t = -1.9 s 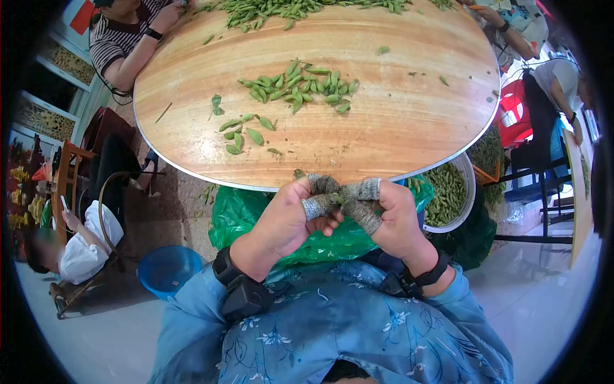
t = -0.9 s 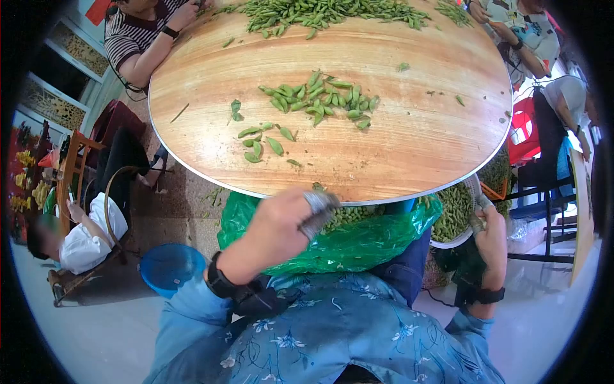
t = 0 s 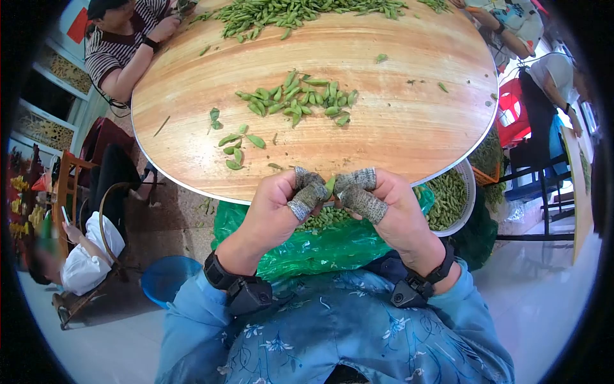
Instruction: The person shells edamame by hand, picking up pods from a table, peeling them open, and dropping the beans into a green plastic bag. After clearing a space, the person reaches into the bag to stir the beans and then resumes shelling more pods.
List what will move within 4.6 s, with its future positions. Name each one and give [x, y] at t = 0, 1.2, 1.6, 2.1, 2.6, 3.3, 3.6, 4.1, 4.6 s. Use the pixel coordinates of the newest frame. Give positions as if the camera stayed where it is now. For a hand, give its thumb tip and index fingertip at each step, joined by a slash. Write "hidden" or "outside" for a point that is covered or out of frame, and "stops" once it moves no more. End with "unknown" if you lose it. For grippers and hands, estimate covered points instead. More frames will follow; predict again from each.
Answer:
green edamame pod: [330, 184] [336, 194] [334, 204] [328, 218] [326, 227] hidden hidden hidden hidden
left hand: [323, 187]/[324, 189] [322, 210]/[329, 192] [325, 211]/[329, 206] [325, 225]/[330, 219] [320, 233]/[328, 221] [245, 144]/[246, 133] [211, 138]/[214, 127] [220, 138]/[221, 130] [249, 150]/[244, 146]
right hand: [348, 197]/[337, 189] [345, 201]/[340, 196] [345, 214]/[340, 207] [335, 233]/[331, 227] [335, 236]/[335, 231] [437, 201]/[434, 200] [458, 191]/[454, 186] [401, 214]/[396, 203] [383, 223]/[380, 212]

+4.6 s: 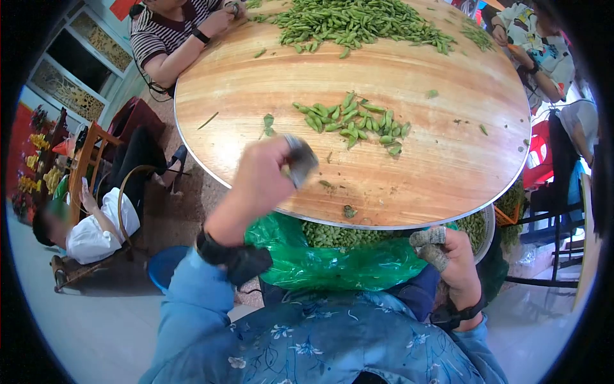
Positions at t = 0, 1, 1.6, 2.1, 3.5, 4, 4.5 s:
green edamame pod: hidden hidden [371, 218] [374, 230] [365, 242] hidden hidden
left hand: [312, 166]/[307, 161] [283, 168]/[279, 162] [368, 225]/[365, 219] [369, 238]/[366, 233] [362, 248]/[368, 244] [308, 208]/[305, 188] [270, 164]/[265, 159]
right hand: [420, 252]/[418, 242] [400, 253]/[396, 243] [389, 230]/[381, 218] [386, 235]/[380, 226] [377, 261]/[374, 250] [473, 240]/[473, 233] [393, 246]/[388, 232]

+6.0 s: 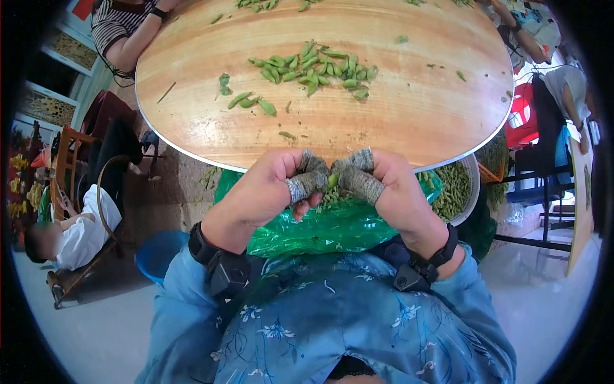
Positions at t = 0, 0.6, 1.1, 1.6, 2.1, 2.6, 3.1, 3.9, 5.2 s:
green edamame pod: [332, 180] [343, 189] [340, 188] [336, 197] hidden hidden hidden hidden hidden
left hand: [321, 180]/[322, 184] [332, 192]/[336, 207] [338, 194]/[332, 191] [333, 203]/[334, 195] [324, 228]/[338, 204] [269, 59]/[276, 50] [288, 71]/[282, 59] [341, 142]/[345, 151] [350, 163]/[345, 152]
right hand: [342, 178]/[338, 177] [359, 187]/[347, 179] [357, 199]/[350, 187] [350, 214]/[345, 204] [422, 205]/[428, 200] [454, 194]/[453, 184] [365, 103]/[360, 75] [371, 124]/[359, 112] [372, 138]/[363, 129]

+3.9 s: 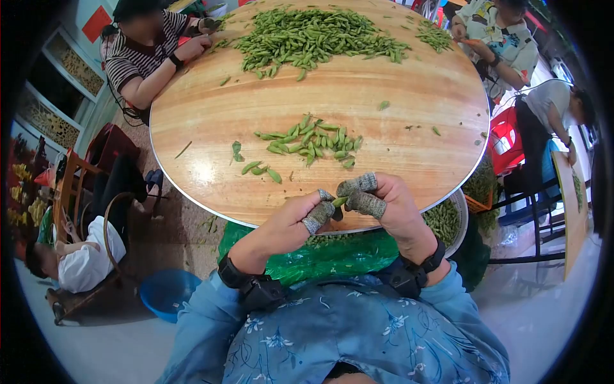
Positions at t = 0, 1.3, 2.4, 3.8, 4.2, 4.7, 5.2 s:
left hand: [331, 212]/[335, 216] [339, 224]/[335, 215] [334, 210]/[332, 205] [329, 215]/[334, 225] [335, 219]/[337, 226] [338, 218]/[339, 225] [329, 215]/[325, 208]
right hand: [352, 199]/[344, 189] [354, 207]/[348, 199] [346, 210]/[342, 209] [350, 210]/[336, 205] stops

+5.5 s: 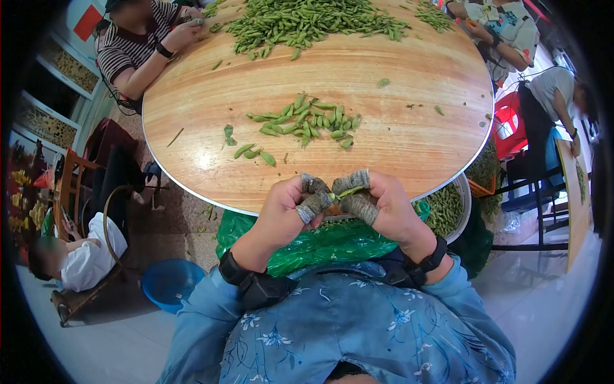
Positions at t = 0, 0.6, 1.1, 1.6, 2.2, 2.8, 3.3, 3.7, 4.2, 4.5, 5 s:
long green edamame pod: [344, 194] [338, 197] [320, 187] [329, 182] [332, 182] [327, 191] [330, 198] hidden hidden hidden hidden
left hand: [326, 199]/[325, 196] [318, 192]/[322, 197] [312, 188]/[318, 190] [320, 185]/[321, 187] [328, 188]/[325, 190] [325, 196]/[327, 198] [323, 205]/[330, 197] [337, 219]/[341, 211] [283, 135]/[282, 127] [279, 130]/[278, 127] [318, 169]/[318, 172]
right hand: [344, 203]/[338, 189] [341, 204]/[334, 191] [461, 188]/[464, 164] [346, 194]/[338, 173] [341, 191]/[333, 178] [347, 205]/[341, 187] [336, 201]/[336, 187] [362, 189]/[361, 177] [477, 184]/[476, 175] [388, 186]/[381, 174] [340, 175]/[332, 169]

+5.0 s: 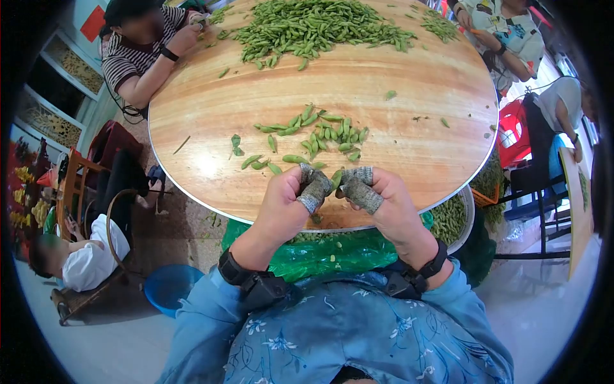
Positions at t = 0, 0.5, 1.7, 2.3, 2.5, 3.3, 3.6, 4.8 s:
green edamame pod: [337, 179] [340, 189] [331, 214] hidden hidden hidden hidden hidden
green edamame pod: [295, 158] [295, 158] [295, 158] [299, 156] [303, 152] [345, 201] [346, 204] [337, 207]
left hand: [326, 183]/[326, 186] [334, 198]/[330, 199] [330, 223]/[334, 216] [284, 159]/[280, 150] [291, 167]/[289, 163] [325, 213]/[330, 208] [331, 215]/[334, 211] [341, 217]/[338, 217]
right hand: [347, 189]/[340, 183] [347, 197]/[344, 195] [352, 227]/[348, 217] [461, 202]/[460, 192] [391, 202]/[386, 190] [361, 201]/[347, 193] [359, 202]/[349, 195] [349, 212]/[346, 205]

